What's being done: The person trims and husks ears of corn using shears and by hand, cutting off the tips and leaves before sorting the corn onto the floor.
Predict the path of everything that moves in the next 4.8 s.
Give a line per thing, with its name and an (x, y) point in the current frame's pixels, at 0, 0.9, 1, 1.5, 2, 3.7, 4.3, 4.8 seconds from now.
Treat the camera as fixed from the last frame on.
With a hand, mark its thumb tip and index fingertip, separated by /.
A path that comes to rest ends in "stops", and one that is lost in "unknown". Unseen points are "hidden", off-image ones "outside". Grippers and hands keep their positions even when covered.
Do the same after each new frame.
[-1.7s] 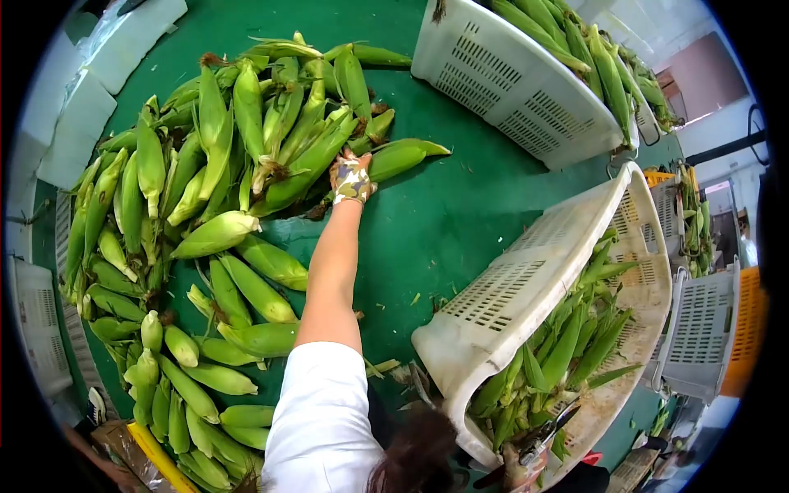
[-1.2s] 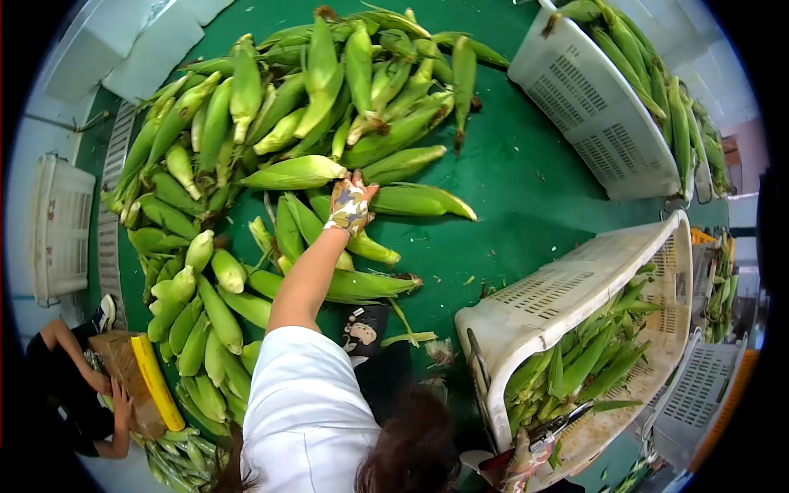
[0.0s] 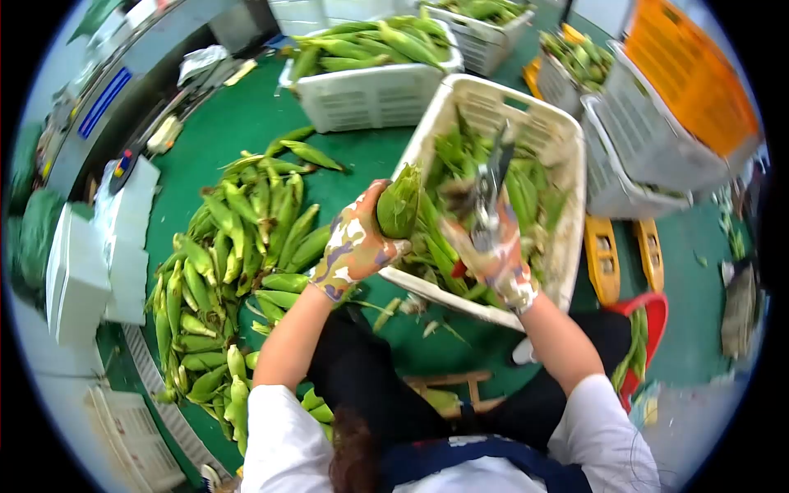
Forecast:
red-handled pruning shears: (486, 203) (563, 199) (558, 207) (552, 209) (565, 211) hidden (629, 231) (533, 217)
ear of corn with pale tip: (398, 206) (500, 224) (497, 235) (489, 241) (501, 244) hidden hidden hidden
thick ear of corn with brown silk: hidden hidden hidden hidden hidden hidden (321, 302) (319, 204)
left hand: (407, 242)/(386, 186) (503, 205)/(495, 189) (493, 203)/(485, 195) (484, 206)/(477, 200) (498, 208)/(496, 204) (278, 280)/(273, 272) (318, 327)/(306, 312) (314, 253)/(288, 223)
right hand: (444, 224)/(467, 185) (538, 207)/(545, 196) (537, 211)/(541, 200) (535, 216)/(526, 216) (543, 223)/(543, 214) (688, 298)/(694, 289) (617, 223)/(612, 212) (518, 241)/(520, 219)

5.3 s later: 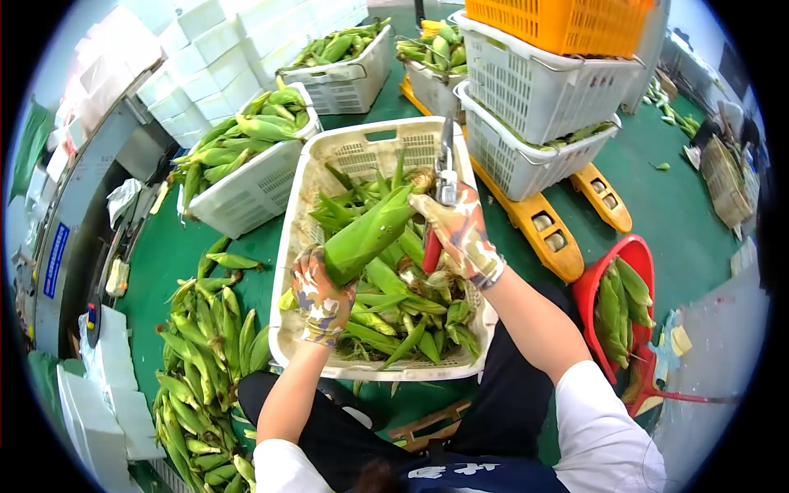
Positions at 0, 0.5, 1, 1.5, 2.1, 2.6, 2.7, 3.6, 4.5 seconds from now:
red-handled pruning shears: (444, 191) (372, 250) (376, 240) (399, 235) (411, 189) (391, 266) (387, 268) (398, 279) (388, 294)
thick ear of corn with brown silk: (367, 234) (375, 281) (372, 295) (367, 275) (370, 291) (317, 291) (318, 297) (288, 289) (293, 276)
left hand: (353, 279)/(323, 252) (355, 278)/(346, 253) (334, 254)/(332, 251) (330, 256)/(327, 245) (382, 273)/(368, 238) (326, 245)/(309, 227) (330, 256)/(315, 235) (263, 243)/(270, 238) (241, 239)/(250, 237)
right hand: (418, 195)/(423, 187) (368, 262)/(368, 241) (368, 260)/(368, 239) (382, 261)/(382, 247) (388, 215)/(393, 202) (390, 295)/(401, 263) (386, 298)/(397, 264) (387, 305)/(405, 275) (378, 317)/(386, 309)

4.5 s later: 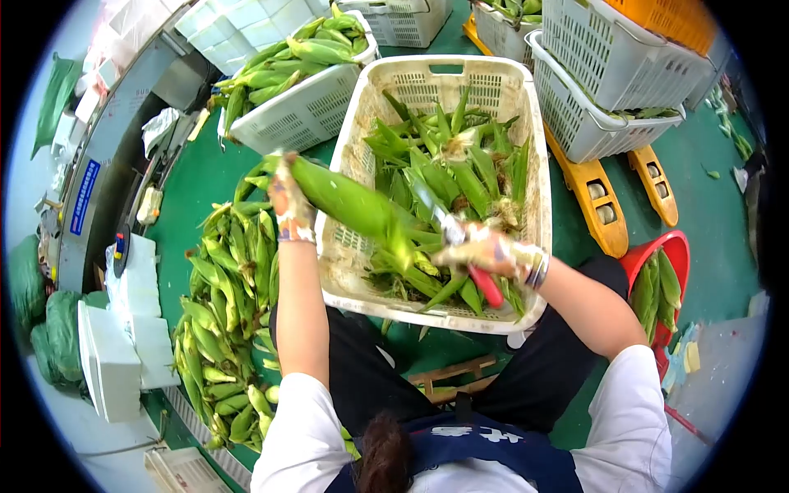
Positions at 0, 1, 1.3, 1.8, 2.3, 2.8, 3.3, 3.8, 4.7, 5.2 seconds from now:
red-handled pruning shears: (451, 232) (420, 205) (479, 198) (412, 221) (500, 165) (472, 227) (443, 247) (419, 258) (451, 148) (439, 167)
thick ear of corn with brown silk: (345, 201) (364, 156) (327, 187) (358, 210) (256, 300) (316, 481) hidden hidden hidden hidden
long ear of corn with brown silk: hidden hidden hidden hidden hidden (273, 360) (268, 349) (184, 301) (438, 207) (419, 240)
left hand: (291, 157)/(300, 155) (287, 176)/(301, 177) (255, 183)/(266, 183) (301, 176)/(313, 177) (210, 330)/(216, 314) (276, 472)/(272, 479) (286, 348)/(273, 360) (213, 329)/(197, 303) (429, 192)/(418, 157) (414, 196)/(411, 184)
right hand: (438, 255)/(444, 248) (408, 222)/(428, 209) (463, 218)/(481, 203) (400, 249)/(408, 207) (483, 153)/(486, 145) (459, 238)/(463, 214) (433, 262)/(439, 233) (397, 262)/(400, 233) (441, 168)/(449, 141) (421, 189)/(433, 149)

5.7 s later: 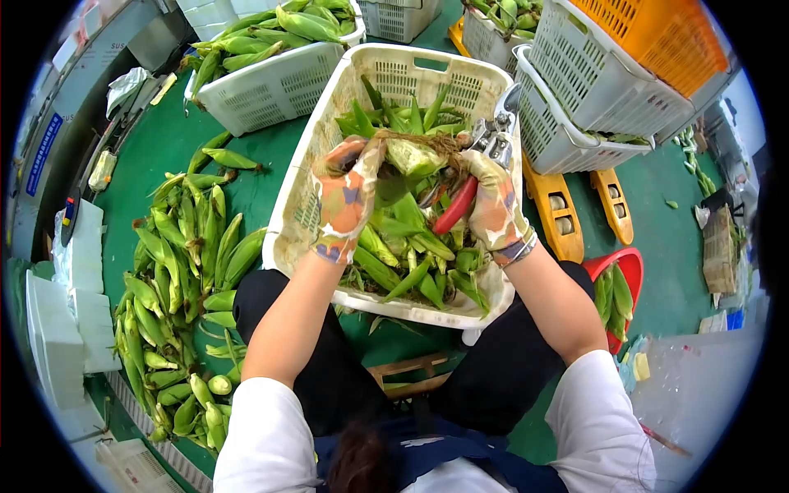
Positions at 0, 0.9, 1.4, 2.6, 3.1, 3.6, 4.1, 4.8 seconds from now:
red-handled pruning shears: (488, 150) (450, 173) (487, 148) (433, 148) (397, 236) (413, 198) (423, 223) (452, 157)
long ear of corn with brown silk: (411, 179) (344, 213) (340, 212) (359, 224) (299, 159) (346, 173) (282, 176) (318, 177)
left hand: (380, 149)/(373, 142) (366, 164)/(354, 138) (364, 177)/(341, 140) (327, 165)/(336, 148) (217, 140)/(227, 144) (321, 197)/(306, 172) (205, 145)/(215, 154) (226, 164)/(234, 170)
right hand: (465, 158)/(449, 152) (428, 197)/(461, 146) (458, 159)/(477, 145) (415, 171)/(426, 159) (389, 256)/(398, 250) (399, 192)/(395, 202) (416, 251)/(428, 229) (413, 180)/(416, 154)

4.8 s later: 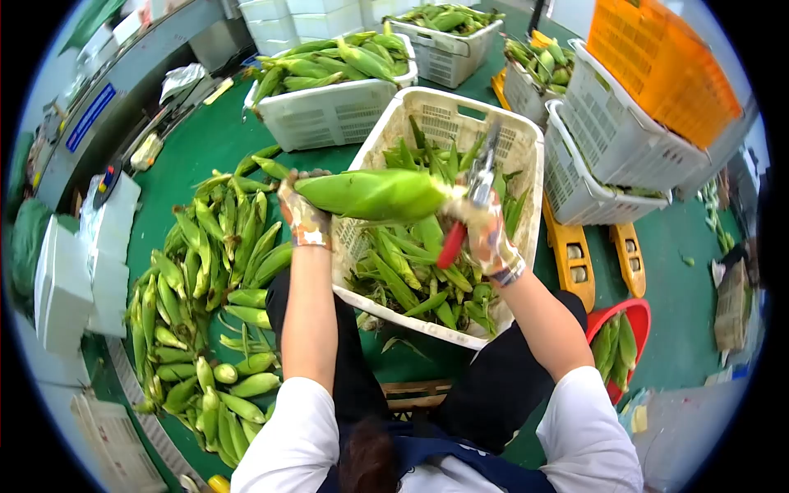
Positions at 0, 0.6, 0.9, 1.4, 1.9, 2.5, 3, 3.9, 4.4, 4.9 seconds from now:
red-handled pruning shears: (477, 191) (470, 211) (461, 247) (461, 263) (400, 228) (489, 163) (482, 178) (524, 193) (528, 205) (508, 188)
long ear of corn with brown silk: (370, 195) (204, 312) (218, 425) (208, 424) hidden hidden hidden hidden hidden hidden
light green ear of corn with brown silk: hidden (256, 317) (256, 317) (256, 317) (239, 219) (467, 206) (444, 218) (447, 206) (452, 184) (465, 201)
left hand: (293, 170)/(300, 176) (153, 316)/(160, 311) (172, 401)/(176, 411) (249, 311)/(243, 323) (246, 254)/(230, 227) (443, 196)/(444, 161) (442, 176)/(436, 162) (417, 164)/(430, 159) (408, 154)/(412, 143) (450, 193)/(438, 176)
right hand: (446, 205)/(451, 186) (463, 234)/(475, 201) (451, 263)/(460, 231) (453, 283)/(463, 262) (383, 255)/(390, 229) (474, 180)/(485, 152) (468, 184)/(482, 162) (479, 224)/(482, 197) (505, 211)/(504, 205) (487, 183)/(485, 189)

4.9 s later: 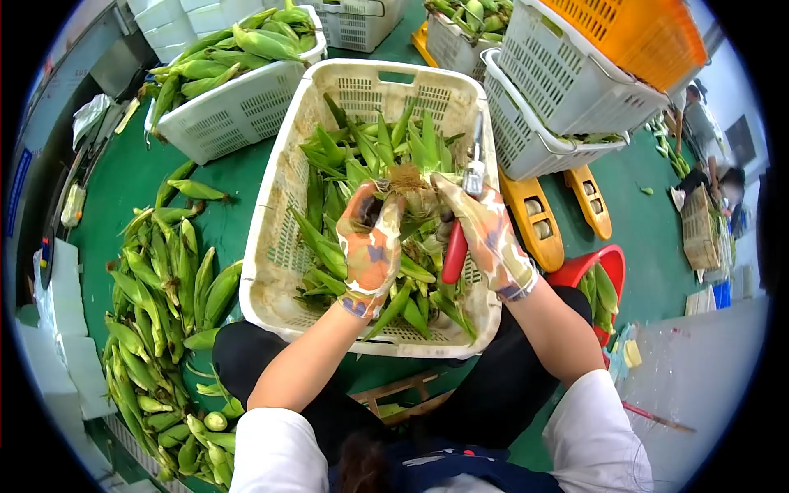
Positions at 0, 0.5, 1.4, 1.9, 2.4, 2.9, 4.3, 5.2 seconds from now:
red-handled pruning shears: (470, 185) (455, 175) (437, 205) (434, 190) (507, 139) (408, 271) (368, 233) (381, 199)
light green ear of corn with brown silk: (413, 210) (405, 211) (374, 221) (380, 237) (350, 250) (325, 287) (287, 177) (283, 191)
left hand: (392, 207)/(371, 184) (383, 199)/(363, 183) (333, 160)/(342, 155) (373, 182)/(370, 150) (350, 204)/(339, 171) (328, 227)/(319, 207) (200, 185)/(214, 182) (203, 163)/(222, 158)
right hand: (441, 186)/(437, 189) (432, 189)/(445, 184) (393, 236)/(412, 178) (399, 225)/(401, 183) (464, 154)/(474, 145) (398, 307)/(411, 256) (342, 255)/(361, 235) (362, 228)/(372, 209)

